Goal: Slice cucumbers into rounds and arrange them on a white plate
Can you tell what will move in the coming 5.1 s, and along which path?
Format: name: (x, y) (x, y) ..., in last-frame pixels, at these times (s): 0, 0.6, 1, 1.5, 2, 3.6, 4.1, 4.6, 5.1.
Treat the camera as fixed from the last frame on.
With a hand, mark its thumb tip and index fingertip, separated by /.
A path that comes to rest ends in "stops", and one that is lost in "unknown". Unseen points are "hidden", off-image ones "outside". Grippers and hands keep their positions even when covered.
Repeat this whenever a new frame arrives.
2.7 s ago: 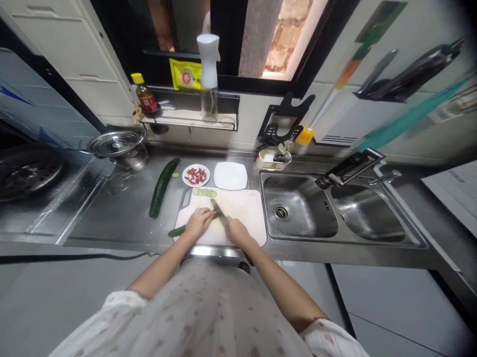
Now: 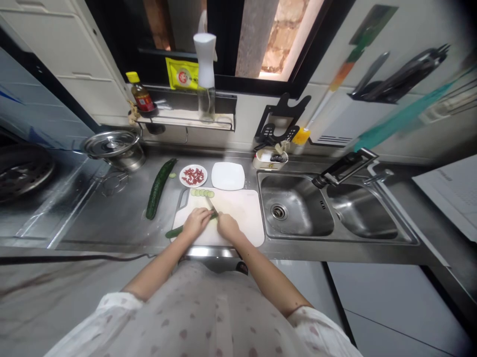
kitchen knife with black handle: (215, 212) (218, 219) (215, 214) (213, 211) (216, 217) (213, 213) (219, 221) (214, 213) (222, 225)
right hand: (221, 220)/(218, 217) (224, 227)/(221, 224) (222, 223)/(218, 220) (219, 219)/(215, 216) (223, 226)/(219, 223) (221, 223)/(217, 220) (227, 232)/(222, 229) (221, 223)/(217, 219) (229, 233)/(226, 232)

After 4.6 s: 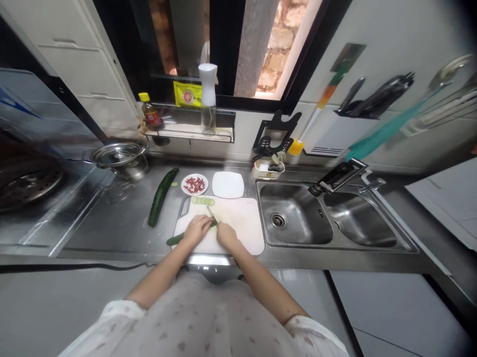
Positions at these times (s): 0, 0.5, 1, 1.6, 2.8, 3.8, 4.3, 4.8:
kitchen knife with black handle: (215, 220) (223, 232) (233, 229) (234, 229) (238, 232) (239, 230) (241, 226) (231, 220)
round cucumber slice: hidden hidden (224, 224) (224, 223) (215, 204) stops
left hand: (211, 222)/(214, 220) (211, 221)/(213, 219) (209, 219)/(210, 217) (222, 221)/(222, 218) (212, 201)/(211, 202) (213, 203)/(214, 202) (209, 202)/(208, 199) (207, 218)/(208, 217)
right hand: (221, 230)/(218, 227) (229, 240)/(227, 239) (242, 235)/(238, 231) (241, 232)/(236, 223) (248, 238)/(244, 228) (249, 236)/(244, 227) (248, 232)/(246, 227) (235, 226)/(233, 230)

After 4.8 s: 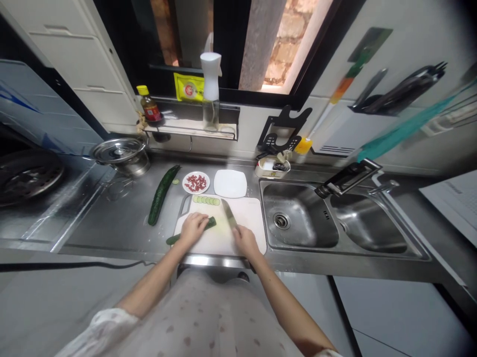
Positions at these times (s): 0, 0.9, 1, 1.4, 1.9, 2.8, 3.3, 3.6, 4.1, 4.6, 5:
kitchen knife with black handle: (232, 221) (221, 220) (221, 220) (220, 222) (223, 232) (216, 217) (221, 226) (218, 221) (219, 223) (215, 217) (218, 223)
right hand: (236, 228)/(234, 231) (226, 229)/(224, 229) (225, 229)/(224, 229) (224, 231)/(223, 230) (230, 241)/(227, 239) (221, 225)/(219, 223) (227, 237)/(225, 234) (224, 230)/(221, 227) (225, 233)/(222, 231) (220, 225)/(217, 224) (225, 232)/(222, 230)

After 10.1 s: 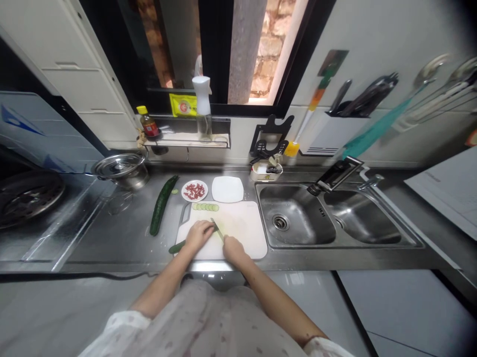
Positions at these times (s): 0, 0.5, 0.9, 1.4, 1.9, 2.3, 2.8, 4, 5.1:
kitchen knife with black handle: (221, 235) (226, 241) (234, 233) (235, 235) (236, 239) (237, 238) (239, 238) (241, 233) (235, 230)
round cucumber slice: hidden hidden (228, 228) (230, 230) (230, 232) (220, 214) (219, 208) stops
left hand: (212, 228)/(215, 226) (212, 228)/(214, 225) (211, 226)/(212, 223) (217, 219)/(217, 216) (226, 230)/(227, 229) (219, 215)/(217, 215) (215, 207)/(216, 208) (212, 208)/(214, 206) (207, 235)/(207, 230)
right hand: (228, 244)/(224, 243) (234, 249)/(231, 248) (244, 240)/(240, 237) (243, 237)/(239, 230) (244, 240)/(239, 234) (248, 243)/(242, 235) (251, 244)/(245, 235) (249, 237)/(246, 236) (241, 238)/(240, 242)

